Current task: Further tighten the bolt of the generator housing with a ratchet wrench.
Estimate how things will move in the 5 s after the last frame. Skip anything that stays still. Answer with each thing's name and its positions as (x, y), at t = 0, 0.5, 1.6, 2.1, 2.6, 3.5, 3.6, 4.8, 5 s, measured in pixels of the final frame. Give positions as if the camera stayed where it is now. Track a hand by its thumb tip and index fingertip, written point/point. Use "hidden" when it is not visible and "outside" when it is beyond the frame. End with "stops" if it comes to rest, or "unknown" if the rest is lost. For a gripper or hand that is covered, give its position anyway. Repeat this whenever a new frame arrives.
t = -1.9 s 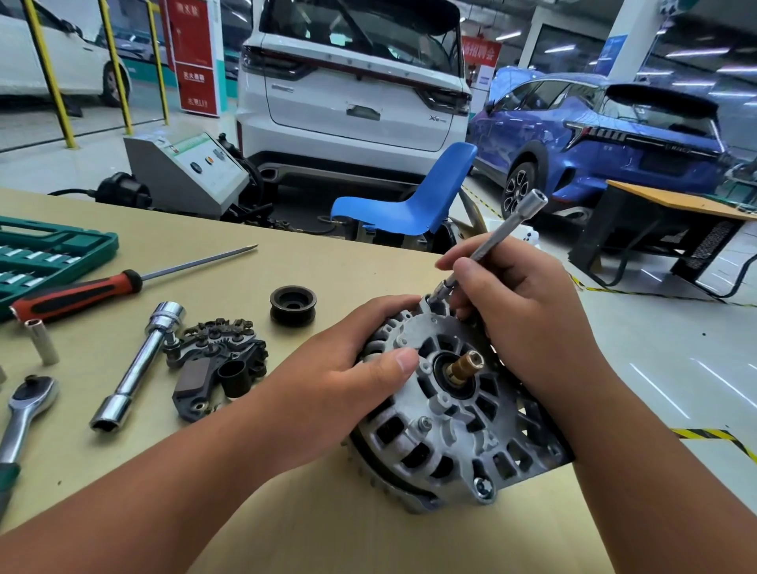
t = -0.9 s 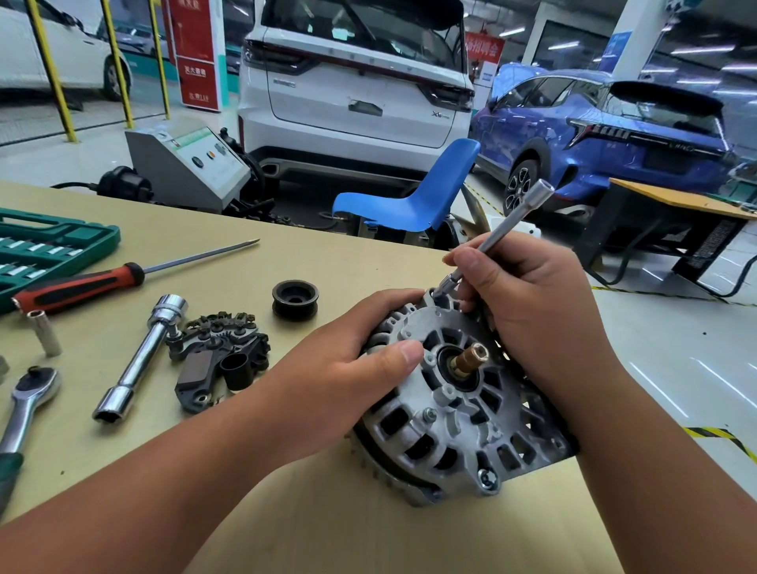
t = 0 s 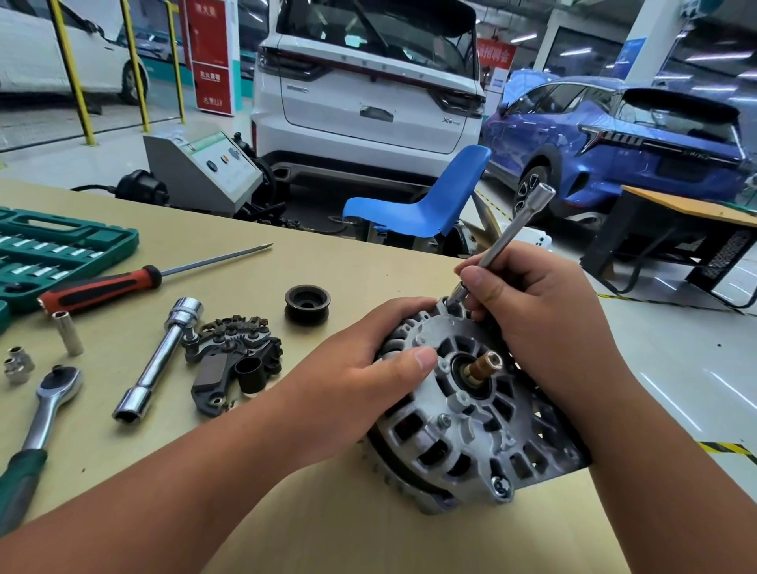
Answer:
slim socket extension bar: (502, 244) (503, 246) (506, 249) (511, 255) (498, 243) (513, 259) (511, 253) (504, 246) (501, 244)
right hand: (463, 269)/(461, 275) (461, 268)/(463, 272) (465, 258)/(463, 280) (471, 262)/(473, 269) (482, 256)/(475, 259) (477, 257)/(475, 259) (476, 253)/(474, 268) (463, 230)/(460, 266) (470, 250)/(463, 269)

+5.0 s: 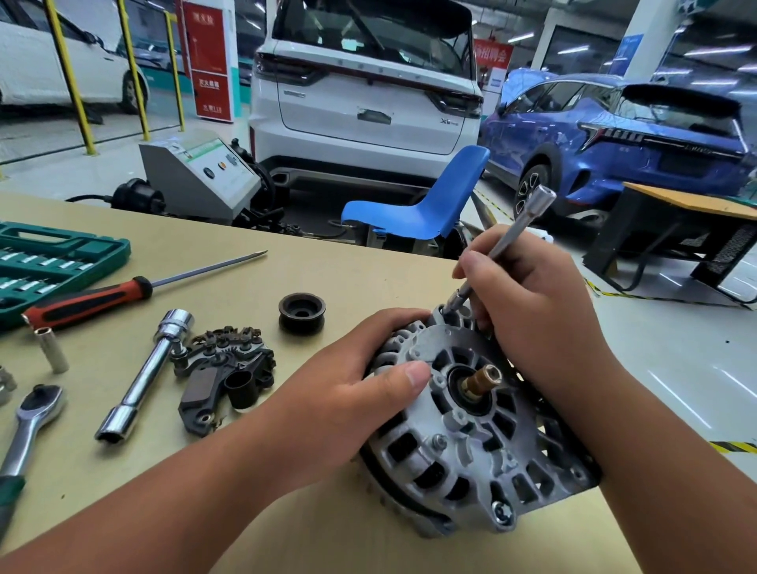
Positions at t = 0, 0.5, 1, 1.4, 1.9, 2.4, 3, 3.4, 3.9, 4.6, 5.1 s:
silver alternator: (467, 421) (467, 420) (467, 419) (467, 419) (462, 418) (436, 415) (402, 430) (408, 427) stops
slim socket extension bar: (499, 249) (509, 258) (507, 256) (503, 251) (508, 252) (485, 259) (473, 275) (477, 278) (471, 274) (468, 270) (473, 274)
left hand: (424, 373)/(442, 323) (425, 372)/(440, 325) (423, 370)/(437, 325) (419, 374)/(427, 315) (412, 363)/(431, 331) (386, 331)/(413, 335) (374, 310)/(361, 349) (374, 308)/(393, 332) (369, 310)/(401, 314) (364, 313)/(397, 323) (367, 309)/(396, 321)
right hand: (467, 255)/(459, 275) (462, 250)/(455, 255) (462, 253)/(452, 242) (464, 253)/(459, 247) (467, 249)/(464, 251) (440, 256)/(447, 261) (433, 262)/(442, 279) (436, 262)/(444, 280) (442, 261)/(446, 279) (417, 286)/(422, 275) (421, 289)/(417, 282)

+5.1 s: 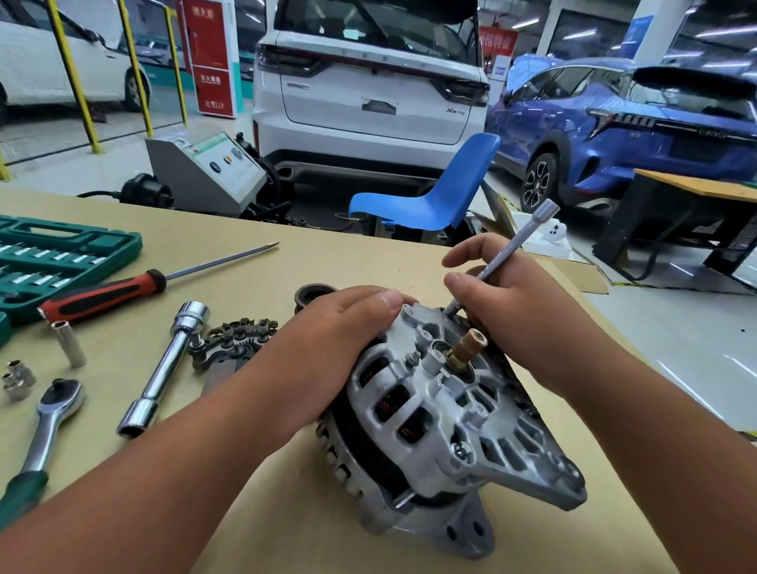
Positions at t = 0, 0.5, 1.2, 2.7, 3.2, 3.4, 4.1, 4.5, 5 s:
slim socket extension bar: (502, 258) (499, 257) (494, 253) (505, 260) (503, 256) (502, 256) (510, 262) (512, 265) (488, 249)
right hand: (446, 275)/(442, 268) (438, 270)/(435, 277) (446, 264)/(455, 282) (449, 274)/(441, 277) (446, 284)/(439, 263) (446, 278)/(438, 272) (447, 276)/(439, 278) (455, 301)/(439, 280) (453, 286)/(447, 285)

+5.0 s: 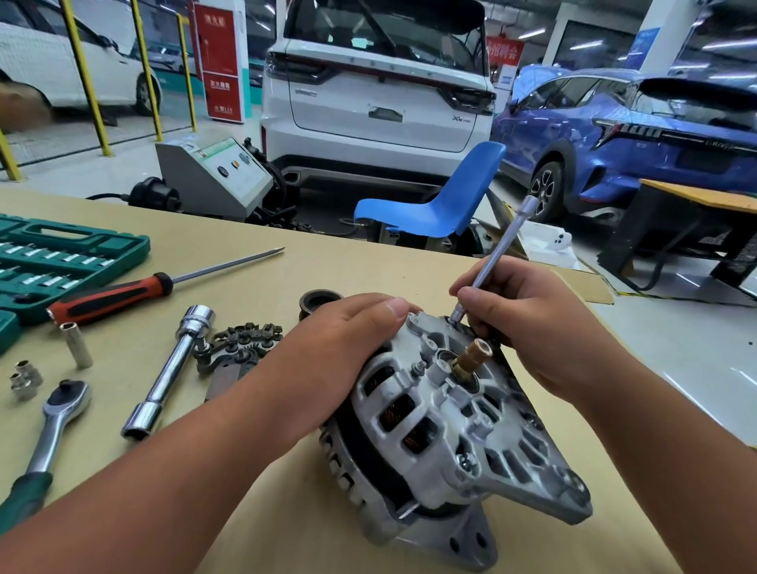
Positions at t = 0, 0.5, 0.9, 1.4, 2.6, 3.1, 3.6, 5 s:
slim socket extension bar: (494, 259) (504, 266) (506, 265) (509, 270) (507, 265) (505, 265) (510, 272) (505, 265)
left hand: (401, 300)/(430, 319) (402, 299)/(432, 319) (401, 300)/(431, 317) (400, 302)/(430, 320) (400, 301)/(430, 320) (401, 303)/(428, 321) (399, 306)/(414, 318) (400, 304)/(419, 313)
right hand: (459, 295)/(452, 295) (452, 304)/(455, 303) (452, 297)/(453, 305) (460, 311)/(452, 307) (447, 307)/(447, 310) (448, 304)/(454, 312) (461, 315)/(455, 310) (448, 299)/(468, 310)

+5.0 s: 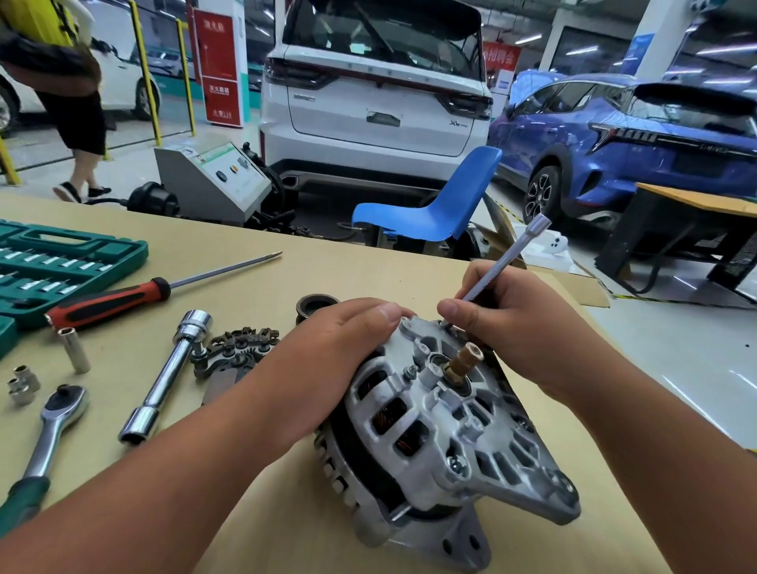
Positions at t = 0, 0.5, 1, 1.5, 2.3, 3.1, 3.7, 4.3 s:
right hand: (440, 304)/(461, 315) (445, 311)/(448, 313) (455, 315)/(449, 316) (444, 309)/(451, 315) (448, 303)/(450, 311) (442, 303)/(448, 311) (450, 312)/(448, 313) (448, 303)/(457, 314)

